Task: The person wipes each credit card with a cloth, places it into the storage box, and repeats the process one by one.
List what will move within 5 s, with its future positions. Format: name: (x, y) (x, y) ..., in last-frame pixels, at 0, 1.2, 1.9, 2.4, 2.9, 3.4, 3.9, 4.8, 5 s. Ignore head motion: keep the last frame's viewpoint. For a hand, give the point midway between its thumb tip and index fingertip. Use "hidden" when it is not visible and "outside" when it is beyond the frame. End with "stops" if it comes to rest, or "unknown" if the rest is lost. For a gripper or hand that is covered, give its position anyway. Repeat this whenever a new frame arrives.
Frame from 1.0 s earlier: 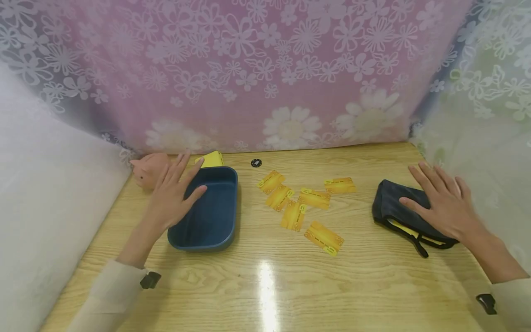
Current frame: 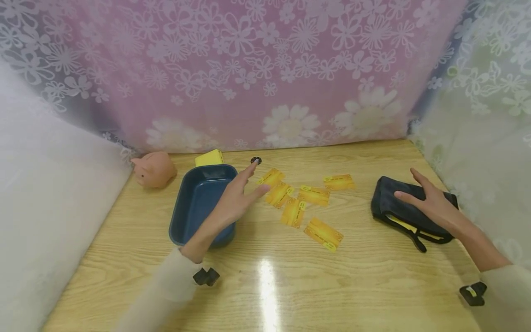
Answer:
dark gray and yellow cloth: (407, 209) (407, 209) (409, 211) (408, 212) (402, 208) (380, 208) (349, 201) (310, 202) (313, 201)
yellow credit card: (294, 212) (294, 211) (294, 211) (297, 213) (296, 211) (296, 199) (302, 187) (303, 177) (300, 179)
left hand: (268, 172) (299, 212) (294, 217) (295, 218) (295, 215) (294, 199) (298, 189) (297, 183) (294, 183)
right hand: (409, 180) (398, 193) (397, 197) (395, 200) (397, 194) (371, 194) (344, 183) (304, 186) (307, 185)

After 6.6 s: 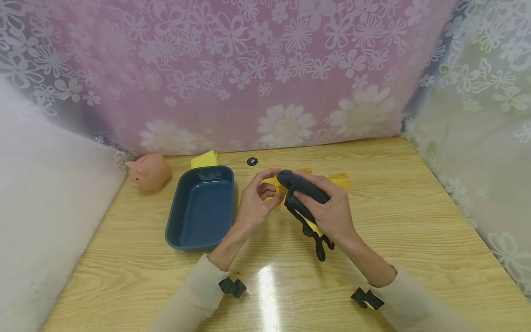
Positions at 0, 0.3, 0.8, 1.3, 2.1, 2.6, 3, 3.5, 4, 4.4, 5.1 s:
dark gray and yellow cloth: (305, 199) (300, 201) (322, 197) (346, 194) (310, 201) (299, 204) (315, 201) (342, 194) stops
yellow credit card: (293, 179) (294, 176) (292, 184) (294, 183) (295, 181) (295, 178) (292, 185) (291, 186) (288, 185) (289, 186) (284, 195)
right hand: (300, 183) (294, 186) (318, 180) (343, 175) (305, 185) (294, 189) (311, 186) (339, 177) stops

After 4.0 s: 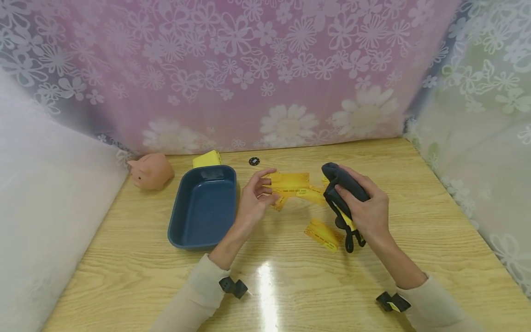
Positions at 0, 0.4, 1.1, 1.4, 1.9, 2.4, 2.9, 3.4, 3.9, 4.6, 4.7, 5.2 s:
dark gray and yellow cloth: (344, 195) (345, 194) (344, 194) (344, 194) (343, 196) (332, 197) (298, 207) (311, 204) (332, 198) (337, 193) (330, 195) (301, 202)
yellow credit card: (290, 184) (291, 186) (287, 194) (296, 183) (294, 180) (295, 181) (300, 179) (298, 185) (299, 185) (298, 182) (298, 182) (301, 178)
left hand: (283, 182) (284, 185) (284, 189) (289, 185) (288, 183) (287, 181) (290, 185) (293, 188) (292, 187) (290, 182) stops
right hand: (343, 176) (344, 176) (345, 177) (345, 177) (343, 178) (331, 180) (295, 191) (309, 189) (331, 181) (337, 175) (330, 177) (299, 187)

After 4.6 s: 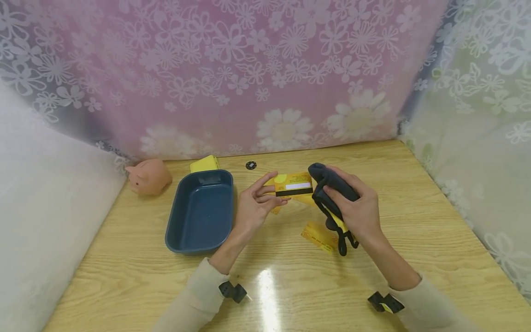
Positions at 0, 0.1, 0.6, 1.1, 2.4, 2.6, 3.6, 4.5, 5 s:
dark gray and yellow cloth: (332, 195) (324, 197) (296, 205) (308, 204) (336, 199) (325, 203) (319, 203) (361, 188) (365, 188)
yellow credit card: (294, 184) (294, 185) (296, 180) (295, 186) (288, 185) (289, 186) (290, 189) (224, 179) (207, 191)
left hand: (285, 185) (286, 185) (286, 184) (287, 187) (280, 186) (280, 187) (283, 190) (216, 179) (201, 190)
right hand: (331, 177) (324, 179) (294, 190) (306, 188) (336, 180) (323, 186) (316, 187) (361, 170) (364, 170)

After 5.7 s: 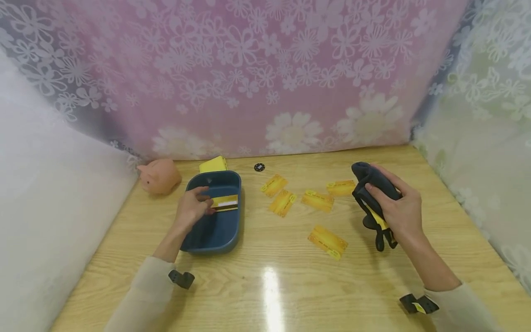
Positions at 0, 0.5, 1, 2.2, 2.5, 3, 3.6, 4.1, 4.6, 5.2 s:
dark gray and yellow cloth: (373, 194) (370, 195) (368, 195) (363, 199) (362, 202) (360, 201) (352, 201) (335, 206) (310, 211) (305, 209)
yellow credit card: (282, 203) (282, 203) (282, 203) (283, 202) (284, 203) (283, 203) (287, 208) (296, 192) (299, 183) (304, 182)
left hand: (217, 193) (259, 179) (285, 199) (279, 206) (278, 205) (279, 206) (284, 207) (294, 193) (295, 186) (296, 187)
right hand: (374, 175) (371, 177) (369, 177) (364, 179) (363, 182) (362, 182) (352, 182) (334, 189) (308, 195) (304, 194)

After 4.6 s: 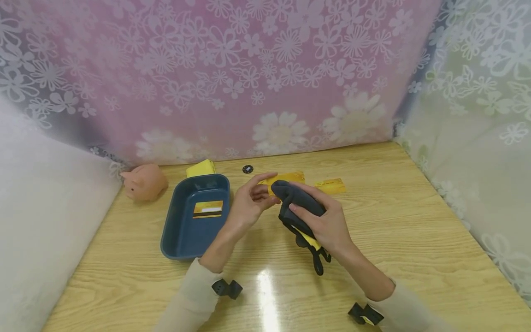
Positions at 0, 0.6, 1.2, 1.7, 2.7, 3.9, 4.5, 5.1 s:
dark gray and yellow cloth: (299, 211) (294, 210) (319, 202) (334, 201) (291, 209) (322, 199) (324, 200) (286, 210)
right hand: (296, 195) (292, 195) (318, 185) (333, 182) (287, 194) (322, 182) (323, 183) (285, 195)

